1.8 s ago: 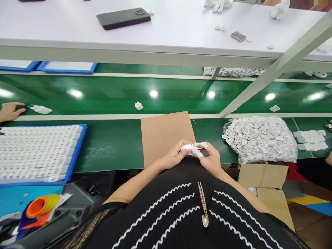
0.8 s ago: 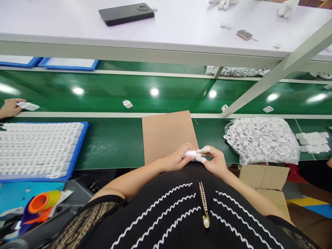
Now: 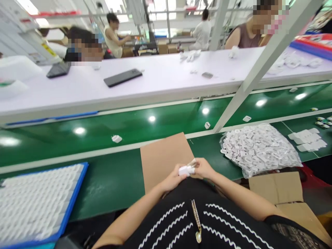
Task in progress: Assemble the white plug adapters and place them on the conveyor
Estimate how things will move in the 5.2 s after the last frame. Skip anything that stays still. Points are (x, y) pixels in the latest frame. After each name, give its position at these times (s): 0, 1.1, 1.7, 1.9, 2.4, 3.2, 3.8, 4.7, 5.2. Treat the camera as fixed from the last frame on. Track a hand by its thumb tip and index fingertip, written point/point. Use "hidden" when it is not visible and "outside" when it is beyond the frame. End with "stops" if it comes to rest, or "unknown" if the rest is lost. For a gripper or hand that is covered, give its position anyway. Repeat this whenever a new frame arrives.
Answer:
white adapter housing: (184, 171) (164, 117) (150, 134) stops
white adapter housing: (207, 125) (207, 125) (207, 125) (207, 125) (207, 125) (179, 130) (178, 131) (244, 154) (253, 155)
white pronged plug cap: hidden hidden hidden hidden hidden hidden (220, 162) (231, 151) (222, 157)
left hand: (187, 176)/(186, 169) (161, 130)/(158, 127) (160, 147)/(153, 143) (166, 150)/(160, 145) (182, 157)/(180, 152) (179, 135)/(171, 133) (176, 133)/(172, 133) (213, 154)/(210, 157) (220, 163)/(216, 159)
right hand: (188, 173)/(188, 169) (238, 152)/(245, 153) (238, 148)/(244, 147) (227, 154)/(231, 152) (223, 159)/(224, 156) (216, 160)/(210, 159) (226, 168)/(219, 161) (230, 151)/(223, 147) (223, 157)/(219, 153)

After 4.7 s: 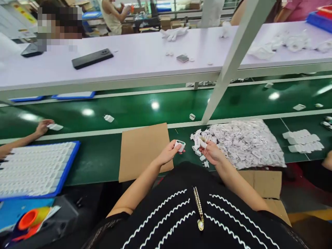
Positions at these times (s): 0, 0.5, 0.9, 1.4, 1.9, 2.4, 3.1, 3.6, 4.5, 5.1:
white adapter housing: (179, 146) (184, 147) (192, 144) (190, 151) (188, 154) (156, 132) (131, 100) (129, 117) stops
white adapter housing: (192, 117) (192, 117) (192, 117) (192, 117) (192, 117) (192, 117) (192, 117) (152, 113) (176, 146) (181, 148)
white pronged plug cap: (202, 143) (190, 148) (189, 149) (192, 155) (192, 155) hidden hidden hidden hidden hidden
white pronged plug cap: hidden hidden hidden hidden hidden hidden hidden (197, 150) (194, 142) (192, 147)
left hand: (181, 144)/(182, 146) (186, 153)/(186, 149) (188, 153)/(188, 150) (189, 159)/(189, 156) (190, 158)/(189, 156) (169, 138)/(166, 134) (158, 120)/(147, 118) (158, 120)/(156, 117) (181, 147)/(183, 142) (185, 149)/(185, 145)
right hand: (199, 142)/(198, 138) (190, 148)/(189, 143) (192, 150)/(189, 147) (192, 155)/(190, 152) (191, 156)/(190, 152) (193, 142)/(191, 138) (201, 146)/(197, 143) (195, 153)/(195, 149) (193, 144)/(193, 137) (191, 148)/(193, 139)

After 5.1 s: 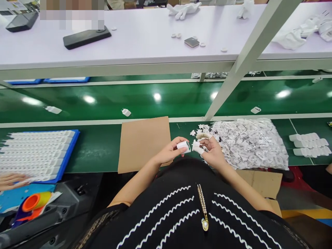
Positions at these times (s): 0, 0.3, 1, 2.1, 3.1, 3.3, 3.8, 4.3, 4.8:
white adapter housing: (183, 147) (184, 149) (187, 154) (183, 160) (188, 163) (186, 163) hidden (182, 168) (180, 167)
white pronged plug cap: (196, 146) (191, 148) (194, 155) (193, 159) (196, 162) (196, 161) (188, 138) (191, 142) (188, 154)
left hand: (187, 148)/(188, 143) (188, 152)/(189, 146) (191, 160)/(191, 154) (186, 164)/(189, 155) (192, 168)/(195, 156) (192, 166)/(194, 153) (182, 143)/(185, 135) (185, 159)/(183, 141) (185, 161)/(179, 155)
right hand: (195, 146)/(197, 137) (192, 151)/(193, 145) (191, 157)/(194, 153) (192, 161)/(193, 162) (197, 167)/(198, 169) (196, 164)/(199, 167) (194, 150)/(201, 134) (191, 156)/(197, 148) (194, 157)/(196, 158)

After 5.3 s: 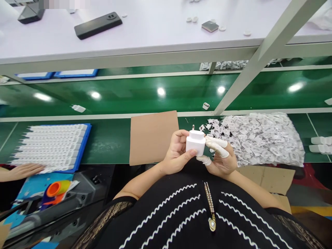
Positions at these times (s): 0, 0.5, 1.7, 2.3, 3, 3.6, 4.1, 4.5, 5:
white adapter housing: (196, 144) (185, 134) (131, 105) stops
white adapter housing: (206, 106) (206, 106) (206, 106) (190, 121) (189, 139) (186, 149) (181, 148) (191, 146) (191, 144)
white pronged plug cap: (196, 134) (183, 128) hidden hidden hidden hidden hidden hidden hidden
white pronged plug cap: hidden hidden (198, 122) (201, 126) (210, 138) (202, 138) (197, 139) (198, 143) (206, 138)
left hand: (196, 151)/(189, 137) (183, 138)/(178, 129) (187, 111)/(181, 102) (194, 126)/(193, 122) (189, 148)/(197, 132) (197, 154)/(197, 144) (194, 148)/(192, 138) (196, 149)/(196, 142) (194, 147)/(194, 136)
right hand: (199, 156)/(210, 143) (189, 141)/(189, 132) (196, 121)/(200, 120) (213, 130)/(203, 123) (210, 141)/(206, 129) unknown

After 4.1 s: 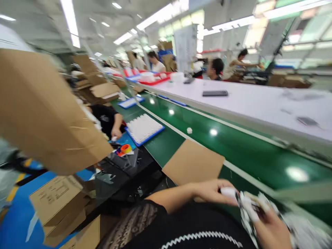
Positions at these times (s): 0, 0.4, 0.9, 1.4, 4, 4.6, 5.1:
white adapter housing: (229, 194) (246, 200) (245, 199) (242, 198) (206, 139) stops
white pronged plug cap: (244, 202) (245, 205) (258, 209) (244, 205) hidden hidden hidden
left hand: (239, 208)/(236, 197) (240, 210)/(241, 204) (238, 207)/(241, 196) (240, 211)/(240, 202) (238, 183)/(240, 178) (255, 215)/(259, 197) (257, 220)/(264, 207)
right hand: (246, 202)/(244, 195) (251, 212)/(248, 200) (259, 214)/(260, 205) (249, 211)/(246, 201) unknown

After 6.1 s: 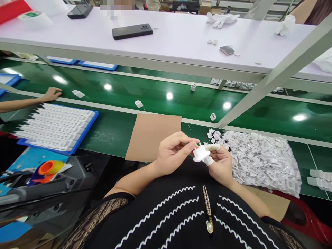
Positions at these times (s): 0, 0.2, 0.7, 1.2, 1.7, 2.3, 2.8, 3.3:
white adapter housing: (213, 117) (213, 117) (213, 117) (213, 117) (213, 117) (193, 117) (167, 135) (210, 140)
white pronged plug cap: (201, 153) (200, 152) (201, 146) (204, 139) (212, 149) (209, 145) (195, 145) (201, 148)
left hand: (195, 145)/(200, 143) (195, 145)/(200, 141) (194, 152)/(200, 155) (184, 124)/(184, 124) (196, 120)/(190, 113) (197, 137)/(198, 132) (193, 150)/(195, 145) (198, 153)/(200, 148)
right hand: (198, 157)/(204, 150) (199, 155)/(204, 150) (200, 155)/(205, 139) (205, 135)/(203, 138) (216, 149)/(214, 150) (206, 143)/(212, 141) (196, 145)/(198, 140) (204, 149)/(206, 144)

